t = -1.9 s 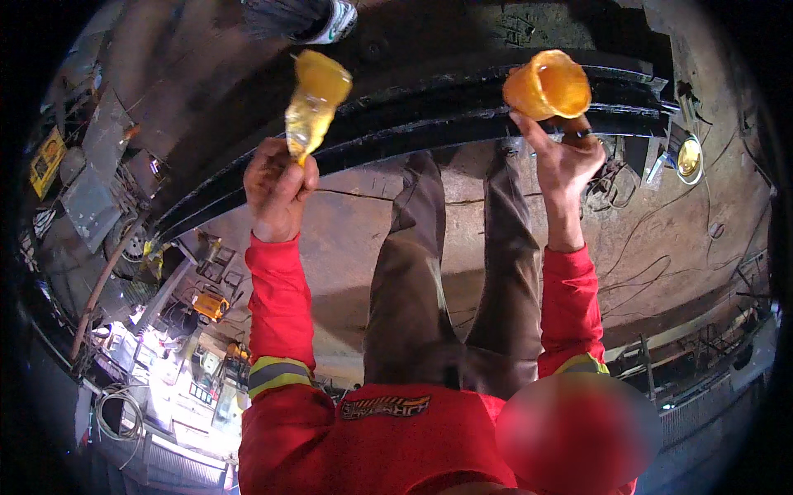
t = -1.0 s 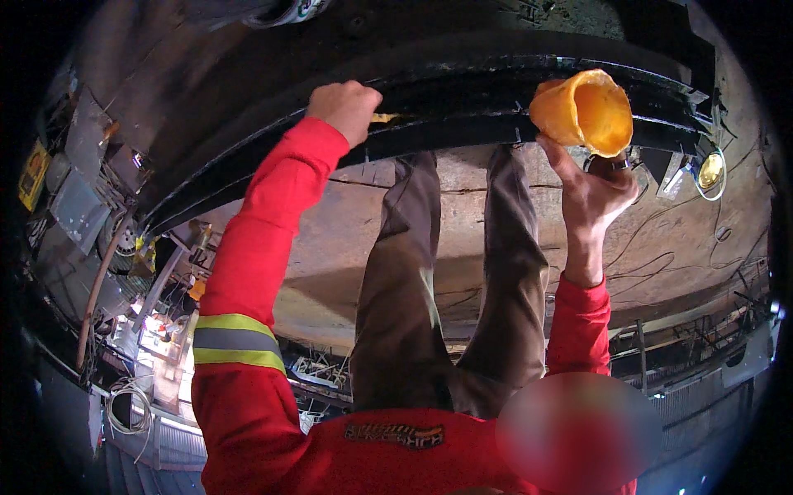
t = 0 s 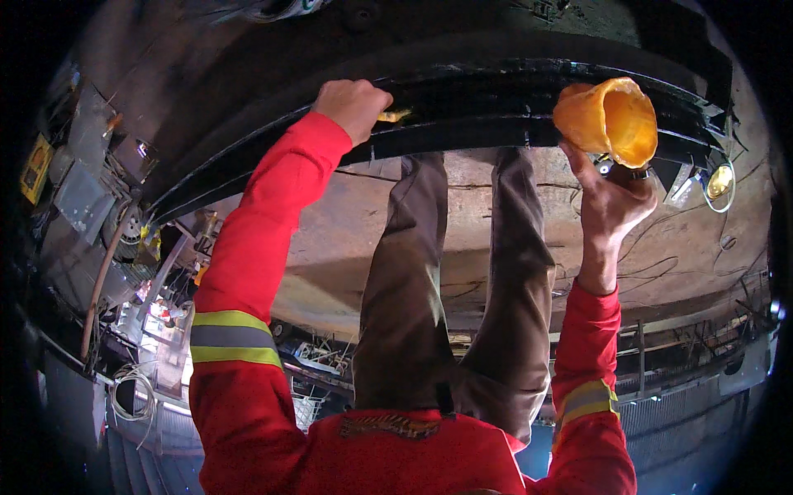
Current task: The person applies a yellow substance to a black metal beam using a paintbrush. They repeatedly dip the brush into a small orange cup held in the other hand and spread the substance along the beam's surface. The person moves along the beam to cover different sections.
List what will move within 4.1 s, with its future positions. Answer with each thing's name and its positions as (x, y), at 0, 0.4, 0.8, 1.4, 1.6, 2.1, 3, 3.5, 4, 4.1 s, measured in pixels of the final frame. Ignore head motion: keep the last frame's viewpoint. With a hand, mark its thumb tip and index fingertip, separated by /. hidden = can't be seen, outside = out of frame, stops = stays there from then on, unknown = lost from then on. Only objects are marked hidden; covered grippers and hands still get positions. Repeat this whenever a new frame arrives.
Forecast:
yellow paintbrush: (387, 116) (432, 113) (414, 134) (361, 135) (412, 119) (455, 127) (470, 106) (473, 100) (464, 88) (497, 97)
small orange cup: (606, 121) (610, 125) (619, 144) (614, 147) (623, 152) (631, 158) (644, 161) (652, 153) stops
left hand: (367, 117)/(377, 108) (416, 115)/(423, 104) (395, 156)/(387, 147) (351, 158)/(343, 150) (394, 126)/(388, 115) (432, 127)/(436, 114) (445, 100)/(452, 92) (455, 97)/(438, 97) (444, 89)/(441, 78) (476, 90)/(482, 85)
right hand: (568, 144)/(598, 141) (569, 155)/(605, 129) (584, 164)/(605, 166) (578, 172)/(604, 156) (589, 172)/(611, 168) (600, 181)/(629, 159) (614, 177)/(635, 168) (625, 170)/(644, 163) (627, 174)/(645, 161) (629, 176)/(648, 161)

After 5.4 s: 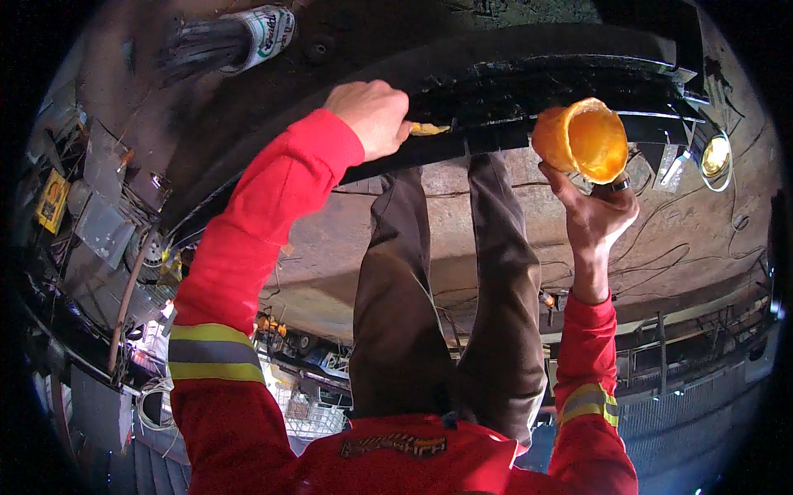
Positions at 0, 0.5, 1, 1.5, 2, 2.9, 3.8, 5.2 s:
yellow paintbrush: (420, 129) (432, 94) (406, 109) (400, 211) (305, 231) (63, 346) (179, 264) (434, 102)
small orange cup: (581, 140) (594, 139) (542, 120) (486, 125) (424, 145) (360, 174) (536, 48) (613, 136)
left hand: (406, 121)/(385, 123) (414, 94)/(410, 87) (323, 132)/(339, 87) (314, 231)/(310, 216) (268, 265)/(260, 240) (106, 386)/(79, 369) (180, 323)/(162, 300) (410, 106)/(413, 97)
right hand: (547, 164)/(578, 144) (559, 162)/(586, 142) (538, 156)/(577, 103) (500, 160)/(551, 103) (438, 190)/(492, 133) (371, 218)/(426, 151) (463, 127)/(558, 62) (577, 152)/(606, 140)

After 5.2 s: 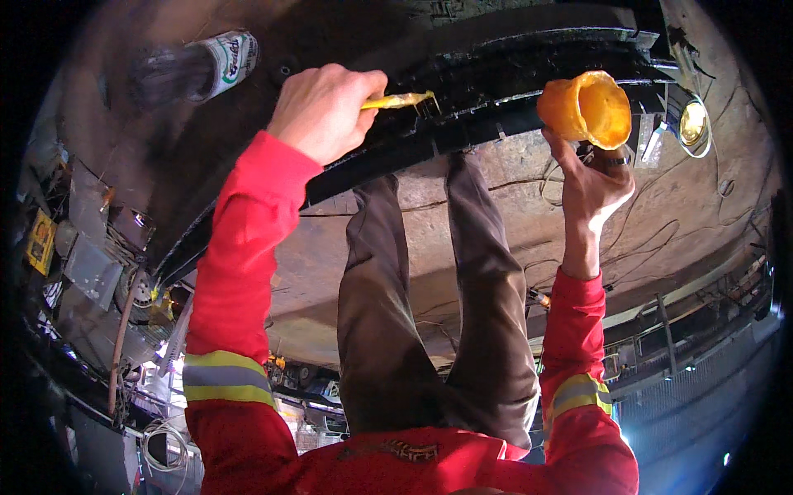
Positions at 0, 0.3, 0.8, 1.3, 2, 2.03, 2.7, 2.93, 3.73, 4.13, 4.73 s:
yellow paintbrush: (393, 101) (431, 112) (423, 110) (416, 116) (397, 101) (397, 101) (407, 101) (410, 120) (400, 95) (410, 110) (284, 144)
small orange cup: (585, 109) (591, 104) (585, 112) (578, 110) (576, 108) (576, 109) (571, 114) (570, 121) (561, 121) stops
left hand: (368, 108)/(370, 98) (394, 122)/(409, 113) (403, 124)/(414, 117) (390, 126)/(396, 115) (378, 107)/(378, 95) (378, 107)/(378, 95) (389, 108)/(388, 95) (388, 122)/(392, 111) (383, 103)/(378, 97) (390, 122)/(387, 117) (254, 176)/(260, 169)
right hand: (549, 131)/(578, 115) (554, 127)/(584, 113) (549, 129)/(580, 118) (545, 133)/(575, 107) (542, 132)/(572, 108) (542, 132)/(572, 109) (539, 139)/(567, 121) (537, 146)/(565, 125) (529, 149)/(557, 126) (527, 146)/(556, 128) (520, 151)/(557, 129)

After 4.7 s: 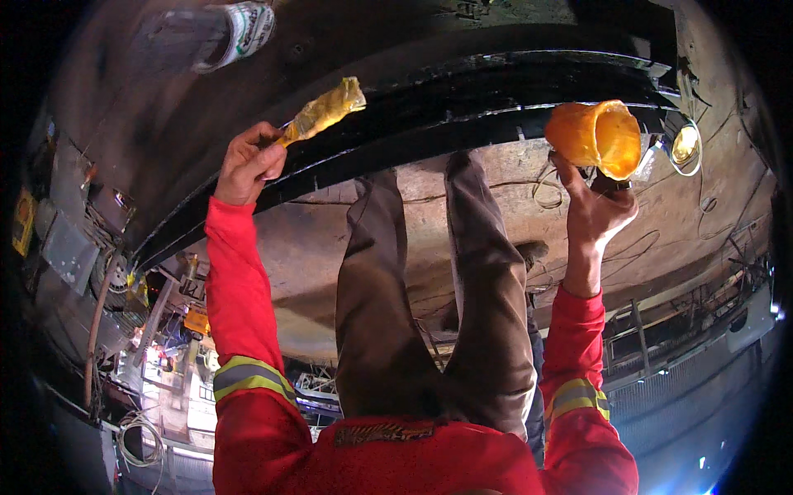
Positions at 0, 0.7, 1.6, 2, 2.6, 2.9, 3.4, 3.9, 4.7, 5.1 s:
yellow paintbrush: (315, 118) (387, 144) (427, 97) (414, 95) (301, 132) (312, 143) (252, 189) (253, 196) (259, 199) (265, 194)
small orange cup: (593, 137) (568, 173) (590, 188) (583, 185) (496, 188) (462, 175) (421, 167) (417, 228) (342, 218) (342, 198)
left hand: (278, 147)/(284, 141) (366, 152)/(364, 143) (411, 100)/(409, 90) (383, 100)/(386, 91) (288, 142)/(286, 132) (293, 146)/(295, 135) (240, 195)/(237, 186) (246, 210)/(242, 204) (252, 207)/(246, 206) (258, 200)/(251, 201)
right hand: (556, 156)/(586, 142) (530, 190)/(563, 173) (556, 205)/(582, 192) (550, 203)/(577, 189) (457, 206)/(495, 187) (421, 199)/(461, 179) (384, 196)/(424, 171) (384, 244)/(415, 228) (330, 230)/(342, 217) (334, 211)/(348, 197)

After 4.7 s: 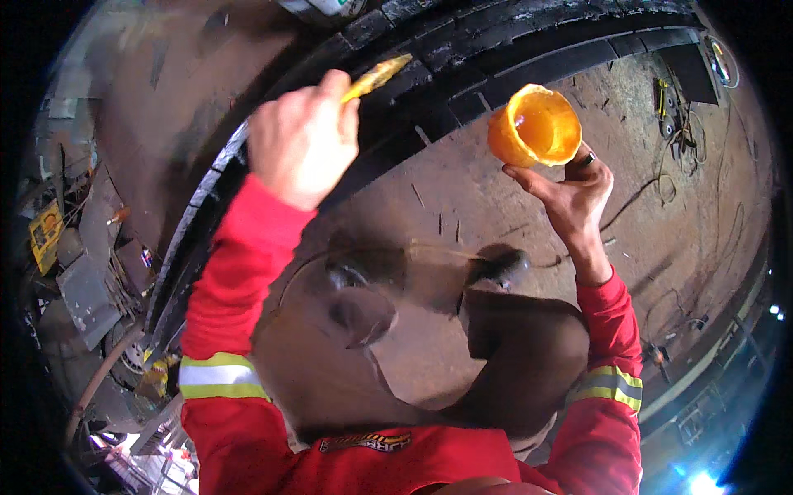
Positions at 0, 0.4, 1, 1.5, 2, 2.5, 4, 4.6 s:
yellow paintbrush: (369, 80) (381, 76) (359, 85) (395, 78) (406, 76) (388, 63) (444, 202) (385, 160)
small orange cup: (535, 127) (514, 122) (493, 176) (482, 182) (484, 185) (481, 185) (462, 172) (459, 160)
left hand: (348, 105)/(335, 102) (362, 96)/(346, 93) (334, 114)/(326, 105) (365, 96)/(382, 83) (380, 98)/(391, 81) (363, 83)/(340, 81) (410, 208)/(426, 196) (347, 193)/(339, 170)
right hand: (511, 169)/(532, 135) (497, 163)/(522, 125) (476, 212)/(497, 181) (471, 219)/(497, 177) (474, 221)/(498, 179) (471, 222)/(492, 183) (463, 201)/(488, 162) (457, 194)/(482, 154)

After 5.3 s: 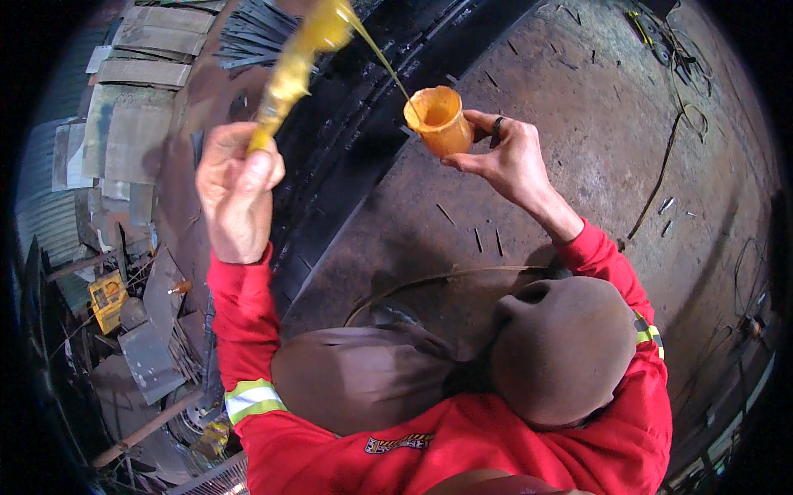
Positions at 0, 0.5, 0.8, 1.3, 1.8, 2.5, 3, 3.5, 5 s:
yellow paintbrush: (289, 77) (180, 87) (324, 119) (148, 83) (221, 63) (220, 111) (262, 88) (160, 90) (295, 114)
small orange cup: (439, 121) (414, 129) (416, 88) (399, 119) (353, 114) (344, 82) (367, 80) (403, 88) (475, 102)
left hand: (260, 159)/(260, 126) (178, 167)/(169, 132) (292, 175)/(286, 153) (146, 172)/(150, 139) (197, 164)/(191, 129) (209, 182)/(224, 165) (239, 150)/(269, 132) (157, 162)/(179, 127) (284, 149)/(277, 146)
right hand: (453, 160)/(462, 116) (434, 171)/(441, 120) (426, 145)/(435, 87) (411, 179)/(412, 119) (373, 170)/(373, 115) (357, 131)/(367, 83) (380, 128)/(393, 77) (408, 136)/(424, 88) (467, 152)/(485, 105)

